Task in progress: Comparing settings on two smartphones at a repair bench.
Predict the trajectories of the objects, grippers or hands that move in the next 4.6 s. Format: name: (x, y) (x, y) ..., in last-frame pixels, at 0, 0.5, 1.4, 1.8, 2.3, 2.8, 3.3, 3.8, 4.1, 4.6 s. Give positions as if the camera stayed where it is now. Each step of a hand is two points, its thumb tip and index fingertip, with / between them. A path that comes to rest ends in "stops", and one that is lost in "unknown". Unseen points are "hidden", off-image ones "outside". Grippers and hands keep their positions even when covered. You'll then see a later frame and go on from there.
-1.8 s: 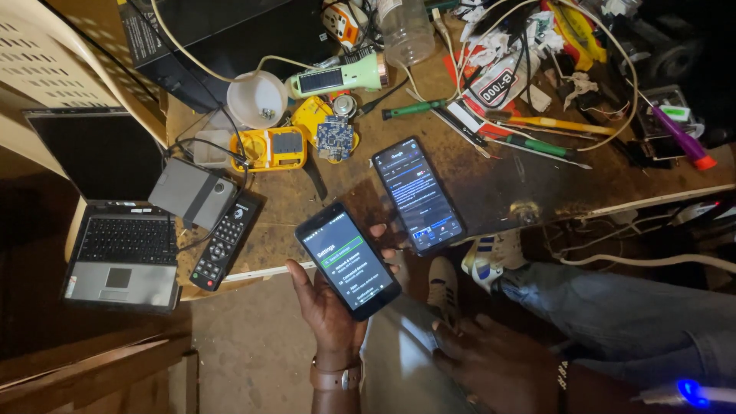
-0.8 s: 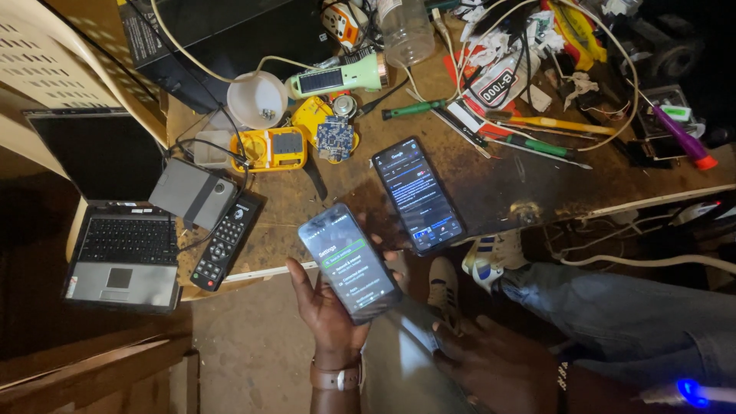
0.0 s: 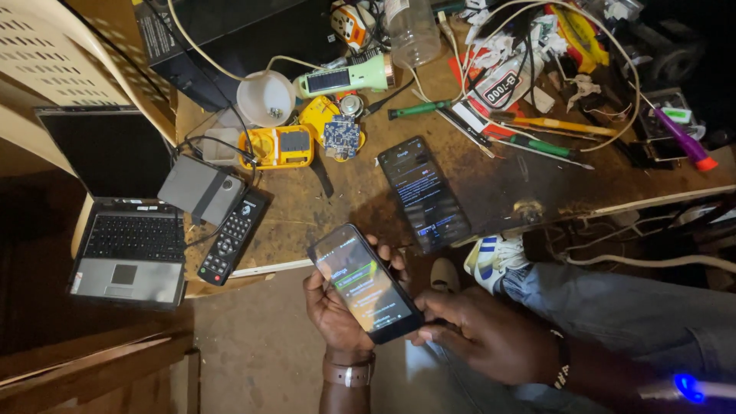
small black smartphone showing Settings: (365, 283) (369, 283) (369, 297) (371, 294) (372, 298) stops
left hand: (320, 271)/(370, 242) (310, 261)/(381, 242) (310, 269)/(373, 244) (310, 260)/(376, 243) stops
right hand: (419, 331)/(413, 322) (418, 328)/(421, 332) (416, 345)/(400, 346) (417, 336)/(422, 350) (421, 334)/(426, 352) (424, 329)/(431, 345) (426, 332)/(436, 341) (423, 331)/(435, 339) (425, 334)/(429, 336) (422, 336)/(435, 350)

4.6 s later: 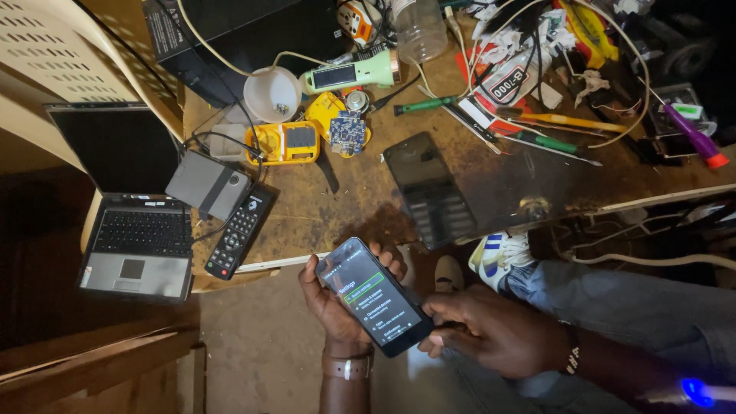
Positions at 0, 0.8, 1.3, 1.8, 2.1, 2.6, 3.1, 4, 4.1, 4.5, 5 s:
large black smartphone: (429, 190) (429, 190) (429, 190) (429, 190) (429, 190) (429, 190) (429, 190) (433, 189) (451, 164) (477, 154) (455, 181)
left hand: (311, 258)/(368, 250) (308, 259)/(360, 245) (304, 259)/(357, 247) (302, 258)/(353, 249) (305, 259)/(357, 243) (305, 258)/(355, 245) (303, 258)/(355, 247) (306, 253)/(360, 233) (305, 253)/(359, 233) (302, 260)/(359, 245) (302, 260)/(352, 245)
right hand: (426, 333)/(439, 346) (473, 341)/(432, 300) (478, 353)/(456, 331) (485, 349)/(455, 317) (482, 347)/(455, 317) (484, 354)/(457, 315) (479, 336)/(462, 300) (438, 252)/(464, 189) (447, 230)/(451, 163) (500, 173)/(451, 143) (489, 173)/(435, 187)

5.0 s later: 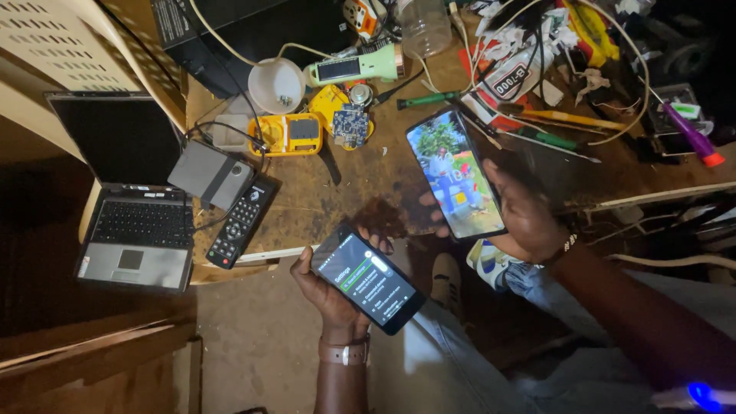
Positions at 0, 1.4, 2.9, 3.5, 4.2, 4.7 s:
large black smartphone: (457, 174) (424, 195) (442, 200) (429, 186) (427, 186) (458, 158)
right hand: (491, 166)/(437, 179) (422, 245)/(454, 195) (465, 183)/(423, 204) (465, 192)/(451, 164) (435, 222)/(452, 212) (472, 209)/(449, 148)

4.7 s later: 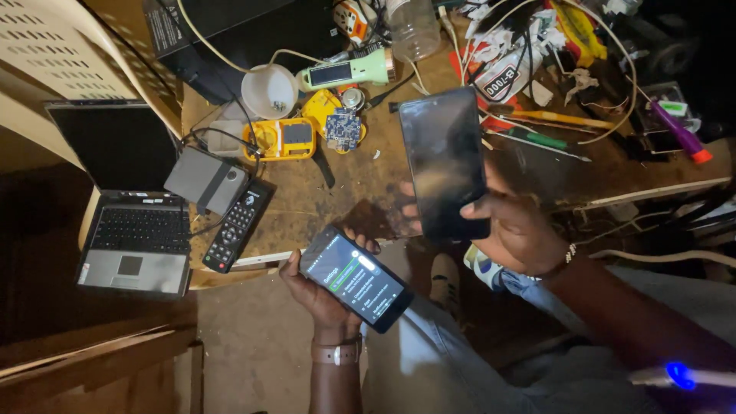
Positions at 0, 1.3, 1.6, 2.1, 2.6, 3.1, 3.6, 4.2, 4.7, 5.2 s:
large black smartphone: (444, 163) (441, 199) (422, 186) (417, 188) (423, 187) (452, 188) (435, 191) (433, 193) (437, 178) (437, 189)
right hand: (459, 212)/(436, 153) (470, 191)/(457, 172) (453, 199)/(448, 166) (412, 238)/(448, 173) (451, 192)/(454, 176) (489, 174)/(420, 172) (456, 183)/(415, 202) (456, 182)/(417, 206) (437, 217)/(421, 173) (467, 178)/(419, 189)

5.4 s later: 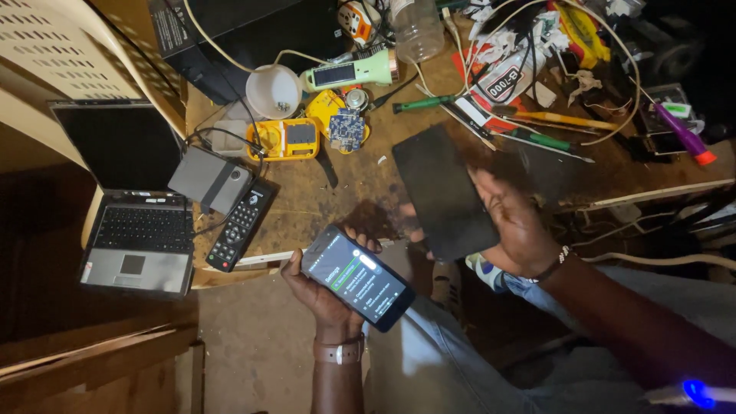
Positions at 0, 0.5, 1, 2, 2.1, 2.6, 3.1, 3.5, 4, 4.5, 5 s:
large black smartphone: (445, 192) (435, 183) (430, 186) (427, 186) (430, 188) (435, 201) (431, 189) (427, 187) (426, 187) (422, 189) (417, 194)
right hand: (481, 171)/(427, 180) (445, 213)/(448, 154) (438, 213)/(427, 174) (458, 191)/(421, 171) (468, 185)/(424, 172) (458, 199)/(419, 190) (445, 217)/(453, 161) (444, 218)/(422, 174) (439, 229)/(431, 171) (436, 230)/(440, 168) (446, 235)/(419, 179)

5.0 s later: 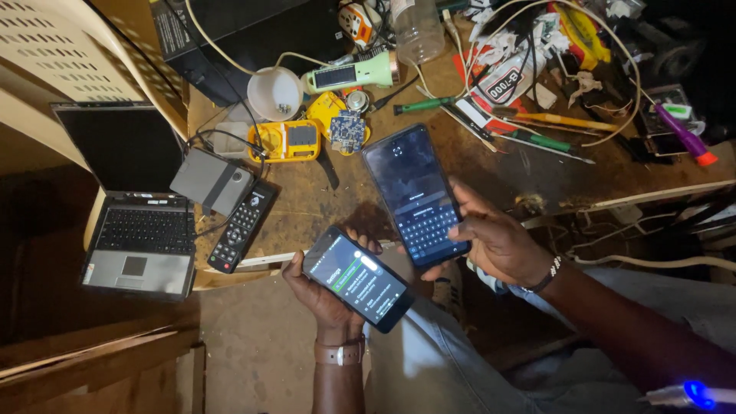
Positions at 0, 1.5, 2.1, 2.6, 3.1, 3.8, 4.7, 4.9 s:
right hand: (447, 236)/(420, 180) (431, 251)/(428, 170) (427, 244)/(444, 165) (424, 244)/(441, 164) (428, 242)/(443, 170) (445, 244)/(425, 164) (447, 232)/(442, 176) (442, 231)/(438, 174)

